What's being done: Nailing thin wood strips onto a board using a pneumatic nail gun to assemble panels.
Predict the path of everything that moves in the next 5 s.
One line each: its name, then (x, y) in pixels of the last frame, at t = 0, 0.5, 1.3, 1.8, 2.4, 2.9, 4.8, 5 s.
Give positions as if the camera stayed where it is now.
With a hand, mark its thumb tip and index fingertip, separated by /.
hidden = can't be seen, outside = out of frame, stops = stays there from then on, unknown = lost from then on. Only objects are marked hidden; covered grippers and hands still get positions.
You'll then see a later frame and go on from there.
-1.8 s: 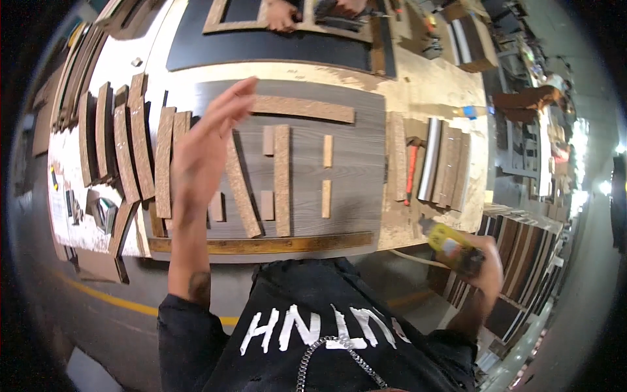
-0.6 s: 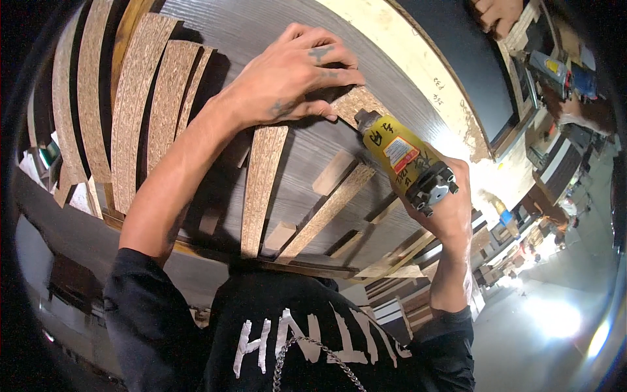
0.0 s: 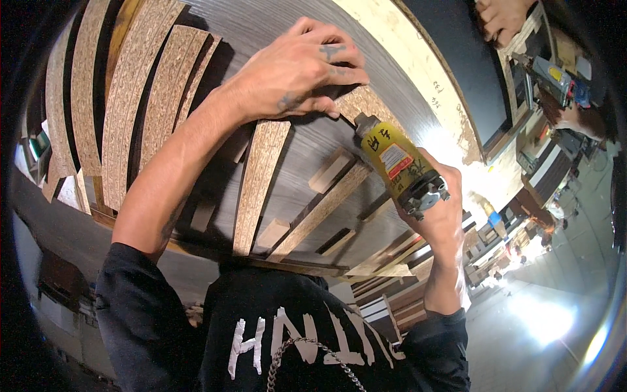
yellow pneumatic nail gun: (400, 164) (415, 149) (398, 255) (398, 241) (396, 320) (396, 320) (443, 242) (436, 221)
wide particleboard strip: (370, 108) (365, 113) (400, 150) (429, 342) (405, 366) (410, 383) (392, 128) (389, 124)
left hand: (331, 109)/(366, 75) (326, 112)/(361, 75) (344, 111)/(386, 78) (336, 362)/(355, 327) (310, 385)/(335, 354) outside/(290, 369) (395, 167)/(428, 156) (393, 162)/(423, 150)
right hand: (392, 186)/(403, 152) (405, 177)/(415, 148) (388, 255)/(394, 252) (384, 242)/(400, 233) (442, 363)/(461, 345) (441, 372)/(457, 350) (429, 253)/(437, 237) (420, 229)/(430, 219)

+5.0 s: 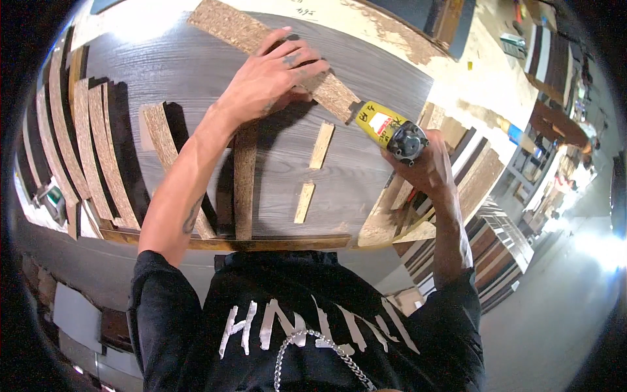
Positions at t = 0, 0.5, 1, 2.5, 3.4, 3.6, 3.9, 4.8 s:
yellow pneumatic nail gun: (390, 132) (389, 134) (385, 138) (350, 81) (209, 76) (221, 77) (219, 83) (225, 72)
wide particleboard strip: (279, 59) (287, 63) (286, 66) (256, 69) (220, 65) (225, 64) (224, 66) (234, 65)
left hand: (306, 91)/(329, 63) (310, 91)/(330, 62) (313, 96)/(330, 61) (204, 74)/(206, 42) (210, 83)/(216, 45) (211, 82)/(217, 45) (210, 75)/(211, 45) (213, 81)/(217, 42)
right hand: (380, 153)/(391, 138) (377, 155)/(390, 143) (376, 161)/(385, 145) (367, 131)/(373, 88) (264, 96)/(260, 73) (278, 105)/(269, 72) (273, 110)/(266, 76) (284, 95)/(278, 68)

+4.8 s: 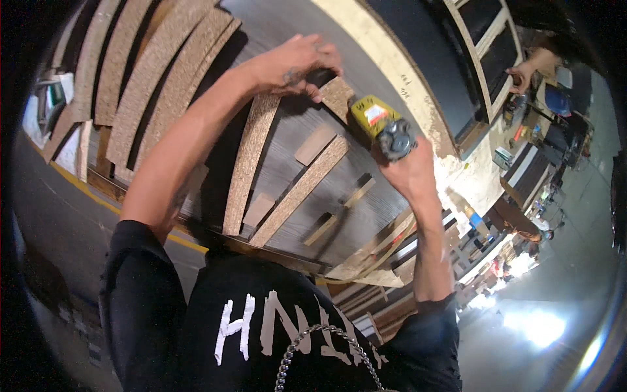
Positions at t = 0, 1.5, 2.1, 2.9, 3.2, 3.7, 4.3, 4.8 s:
yellow pneumatic nail gun: (380, 125) (381, 207) (381, 203) (419, 309) (439, 266) (409, 199) stops
wide particleboard strip: (343, 101) hidden (95, 22) (95, 22) (95, 22) hidden hidden hidden
wide particleboard strip: hidden (128, 33) (146, 24) (357, 107) (363, 118) (361, 116) stops
left hand: (315, 98)/(340, 71) (90, 74)/(82, 57) (179, 66)/(166, 40) (343, 116)/(382, 101) (369, 154)/(395, 138) (369, 146)/(397, 146) (372, 149)/(396, 147) (374, 149)/(397, 146)
right hand: (377, 153)/(381, 131) (347, 214)/(376, 215) (363, 209)/(397, 211) (401, 324)/(415, 302) (431, 275)/(439, 256) (398, 215)/(422, 193) (407, 215)/(414, 195) (399, 215)/(412, 192)

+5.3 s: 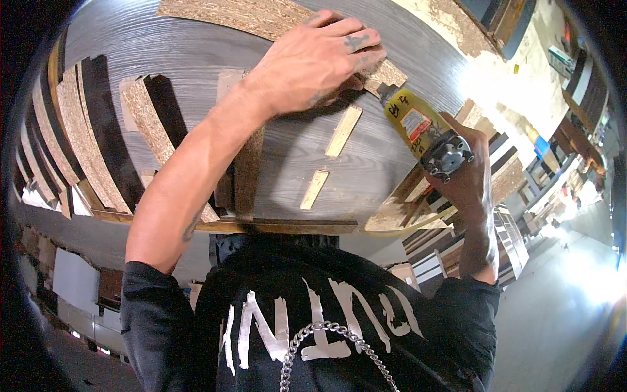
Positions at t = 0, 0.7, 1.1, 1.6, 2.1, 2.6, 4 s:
yellow pneumatic nail gun: (424, 130) (442, 114) (445, 122) (466, 159) (422, 93) (488, 112) (415, 127)
wide particleboard strip: (289, 24) (285, 26) (285, 29) (320, 57) (303, 64) (335, 67) (343, 63)
left hand: (346, 65)/(376, 46) (332, 75)/(383, 51) (331, 69)/(385, 51) (208, 50)/(227, 4) (231, 60)/(249, 8) (238, 51)/(261, 6) (315, 70)/(357, 47)
right hand: (422, 160)/(426, 120) (434, 147)/(440, 110) (430, 153)/(438, 123) (441, 173)/(453, 160) (399, 137)/(415, 101) (451, 134)/(471, 115) (411, 159)/(418, 109)

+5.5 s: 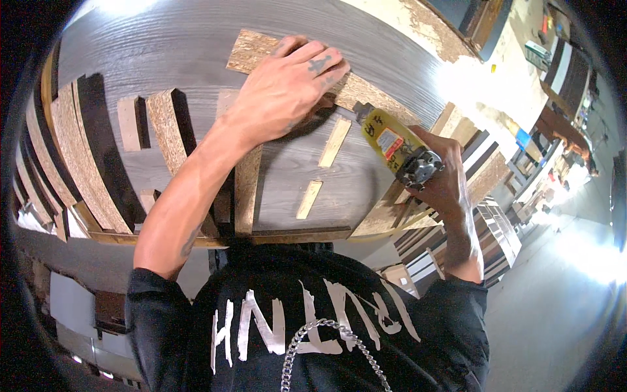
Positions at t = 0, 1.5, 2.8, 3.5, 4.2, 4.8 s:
yellow pneumatic nail gun: (396, 146) (367, 90) (348, 89) (353, 88) (420, 97) (452, 129)
wide particleboard strip: (328, 80) (276, 58) (275, 53) (277, 53) (307, 59) (321, 47)
left hand: (310, 86)/(347, 62) (244, 68)/(260, 22) (243, 47)/(266, 12) (243, 50)/(264, 12) (255, 59)/(252, 36) (233, 49)/(259, 2)
right hand: (398, 169)/(401, 131) (364, 145)/(382, 80) (341, 128)/(339, 88) (347, 127)/(346, 86) (385, 129)/(398, 100) (431, 159)/(438, 138)

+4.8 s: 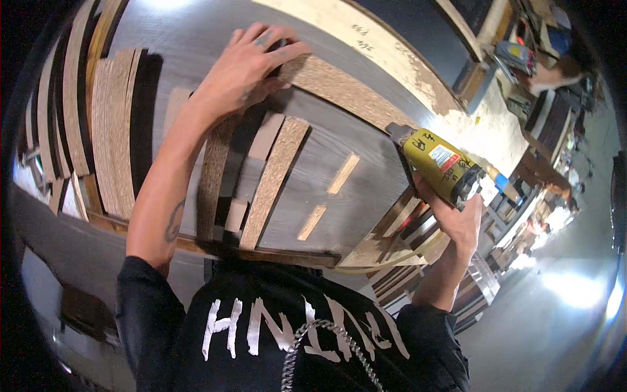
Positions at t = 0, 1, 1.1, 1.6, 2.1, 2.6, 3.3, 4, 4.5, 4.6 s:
yellow pneumatic nail gun: (438, 165) (375, 199) stops
wide particleboard strip: (348, 93) outside outside outside outside hidden hidden hidden hidden hidden
long particleboard strip: hidden (123, 151) (123, 151) (123, 151) (123, 151) (123, 151) (138, 159) (140, 176) (148, 183) (148, 186)
particleboard strip with dark edge: hidden (74, 93) (74, 93) (74, 93) (74, 93) (74, 93) (86, 72) (65, 133) hidden hidden
left hand: (278, 78)/(311, 46) (316, 336)/(336, 291) (322, 342)/(337, 295) (334, 298)/(334, 270) (204, 254)/(182, 213) unknown
right hand: (421, 186)/(426, 171) (405, 272)/(402, 250) (406, 302)/(397, 277) (386, 293)/(380, 266) (251, 238)/(258, 194) (147, 195)/(172, 161) (137, 176)/(176, 133) (138, 191)/(175, 150) (151, 197)/(181, 156) (149, 198)/(181, 159)

